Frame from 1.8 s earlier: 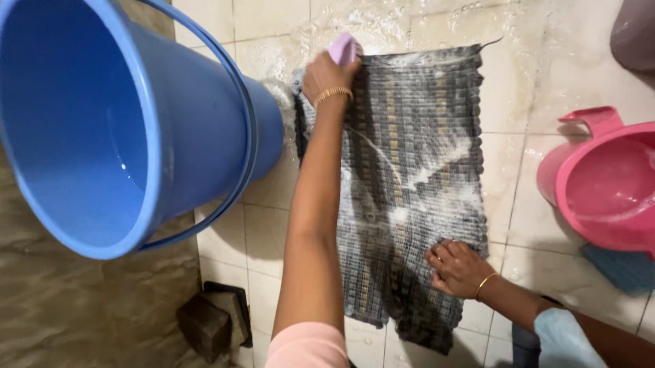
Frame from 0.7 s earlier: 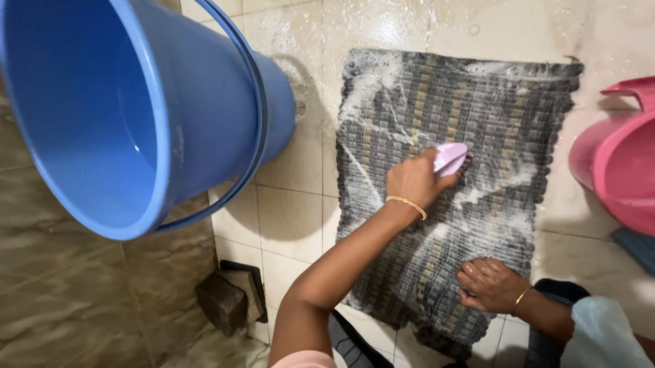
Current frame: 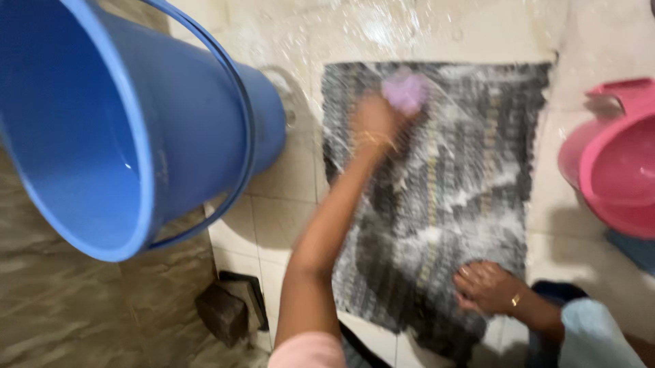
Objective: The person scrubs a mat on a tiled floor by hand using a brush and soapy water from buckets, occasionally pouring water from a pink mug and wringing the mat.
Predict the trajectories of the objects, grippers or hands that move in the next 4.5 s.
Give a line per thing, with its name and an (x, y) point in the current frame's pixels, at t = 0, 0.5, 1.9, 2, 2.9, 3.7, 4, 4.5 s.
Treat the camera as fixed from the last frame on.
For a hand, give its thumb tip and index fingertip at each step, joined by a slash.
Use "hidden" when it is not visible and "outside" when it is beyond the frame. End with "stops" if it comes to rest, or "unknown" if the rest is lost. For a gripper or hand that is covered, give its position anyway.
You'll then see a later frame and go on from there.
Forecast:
lilac scrub brush: (405, 92) (518, 142) (448, 77) (454, 67) (483, 183) (396, 217) (427, 209) (429, 178)
left hand: (409, 103)/(377, 93) (523, 160)/(488, 135) (450, 93)/(426, 75) (457, 82)/(436, 58) (478, 195)/(468, 170) (411, 222)/(393, 223) (421, 204)/(427, 202) (415, 264)/(402, 244)
right hand: (458, 295)/(461, 282) (451, 294)/(455, 281) (450, 287)/(453, 273) (449, 286)/(450, 271) (453, 293)/(452, 278) (568, 122)/(554, 119) (447, 213)/(444, 215) (429, 189)/(428, 171)

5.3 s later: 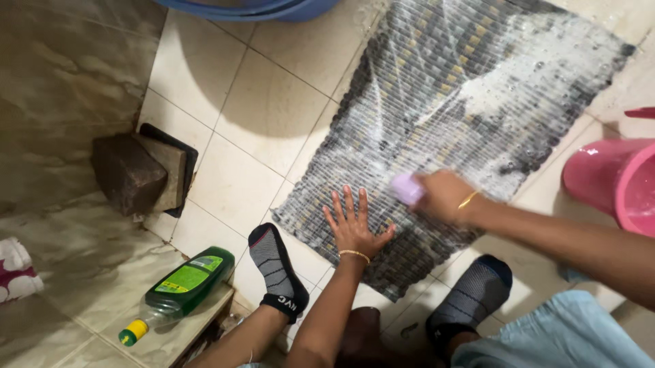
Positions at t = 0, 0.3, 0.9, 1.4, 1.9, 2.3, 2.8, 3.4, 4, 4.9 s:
lilac scrub brush: (408, 188) (526, 60) (620, 34) (497, 45) (393, 109) (349, 136) (359, 63) (368, 37) (386, 87) (549, 3)
left hand: (394, 226)/(361, 188) (392, 226)/(359, 189) (394, 229)/(360, 192) (391, 226)/(358, 189) (393, 228)/(358, 186) (395, 224)/(359, 185) (398, 219)/(362, 181) (395, 217)/(360, 179) (390, 212)/(354, 174) (383, 223)/(349, 189)
right hand: (424, 193)/(433, 180) (489, 93)/(517, 82) (565, 49)/(581, 17) (452, 103)/(458, 89) (396, 133)/(399, 118) (370, 146)/(380, 140) (390, 98)/(399, 81) (399, 73)/(399, 59) (410, 113)/(414, 102) (528, 30)/(548, 14)

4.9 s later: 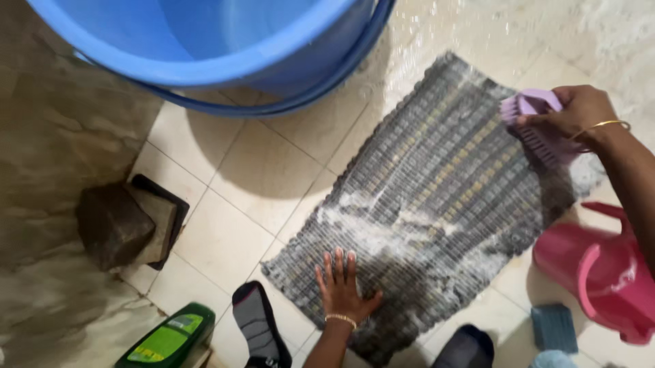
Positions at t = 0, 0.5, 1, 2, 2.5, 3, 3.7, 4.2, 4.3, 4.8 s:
grey woven mat: (430, 204) (430, 204) (430, 204) (426, 194) (432, 206) (400, 194) (415, 221) (402, 232) (400, 235) (398, 249)
lilac scrub brush: (537, 121) (545, 132) (482, 311) outside stops
left hand: (381, 291)/(349, 253) (384, 291)/(353, 252) (391, 305)/(356, 260) (379, 213)/(342, 188) (412, 264)/(399, 254) (415, 253)/(376, 214) (420, 230)/(406, 207) (422, 233)/(385, 194) (417, 265)/(397, 226) (394, 298)/(388, 267)
right hand: (516, 128)/(532, 116) (516, 149)/(533, 139) (479, 278)/(491, 265) (468, 222)/(501, 228) (471, 270)/(469, 271) (408, 226)/(446, 207) (423, 209)/(427, 206) (421, 205)/(422, 202) (406, 230)/(409, 233) (392, 281)/(401, 271)

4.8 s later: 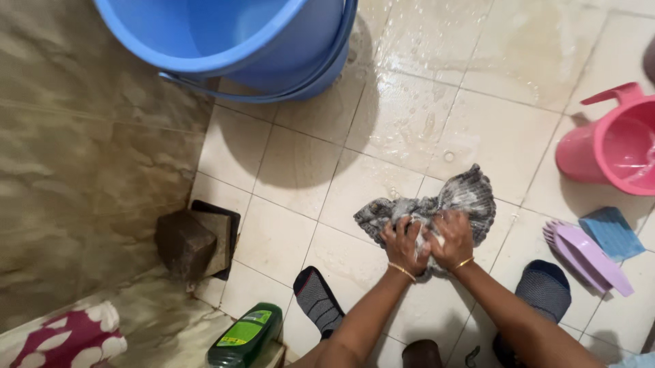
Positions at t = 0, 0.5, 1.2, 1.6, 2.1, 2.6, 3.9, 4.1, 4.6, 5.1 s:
grey woven mat: (430, 215) (425, 204) (417, 203) (421, 245) (418, 225) (409, 207) (386, 125) (399, 155) (426, 138) (426, 138)
pink plastic mug: (614, 145) (614, 145) (614, 145) (614, 145) (614, 145) (614, 145) (614, 145) (614, 145) (549, 169) (457, 230)
left hand: (431, 244)/(419, 221) (421, 190)/(411, 183) (406, 184)/(406, 181) (423, 280)/(412, 262) (413, 216)/(408, 198) (383, 192)/(373, 186) (318, 228)/(323, 221) (344, 259)/(345, 258) (411, 262)/(404, 234) (418, 189)/(405, 169)
right hand: (426, 231)/(433, 222) (420, 179)/(435, 188) (447, 179)/(439, 183) (421, 268)/(420, 246) (418, 201)/(423, 185) (439, 197)/(441, 188) (425, 212)/(423, 209) (441, 232)/(434, 222) (567, 148)/(562, 148) (490, 203)/(472, 201)

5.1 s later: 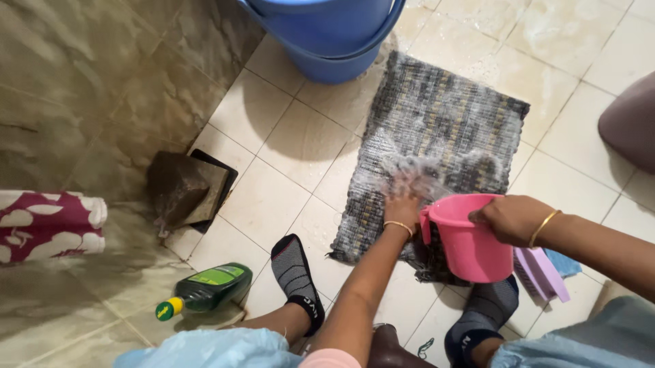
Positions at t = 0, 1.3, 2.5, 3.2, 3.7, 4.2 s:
grey woven mat: (435, 158) (419, 164) (492, 39) (493, 54) (547, 34) (500, 81)
pink plastic mug: (473, 235) (632, 205) (644, 224) stops
left hand: (422, 204)/(414, 181) (389, 241)/(390, 229) outside outside outside outside
right hand: (496, 226)/(477, 222) (579, 221)/(579, 218) outside outside outside outside

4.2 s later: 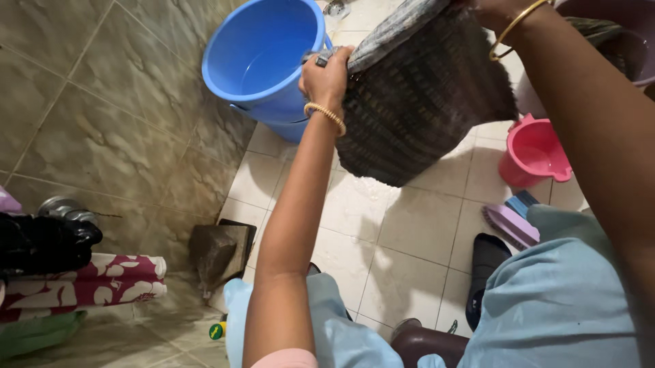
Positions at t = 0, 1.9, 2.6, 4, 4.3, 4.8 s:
grey woven mat: (425, 97) (412, 36) (408, 208) (409, 184) stops
pink plastic mug: (535, 152) (535, 152) (535, 152) (379, 69) (249, 68) (262, 91)
left hand: (348, 50)/(333, 62) (341, 54)/(342, 36) (376, 309)/(376, 305) (408, 279)/(390, 220) (408, 267)/(399, 220) (401, 253)/(404, 225)
right hand: (467, 27)/(468, 8) (495, 29)/(495, 13) (505, 206)/(510, 194) (424, 80)/(427, 81) (301, 67)/(304, 63) (284, 70)/(284, 66)

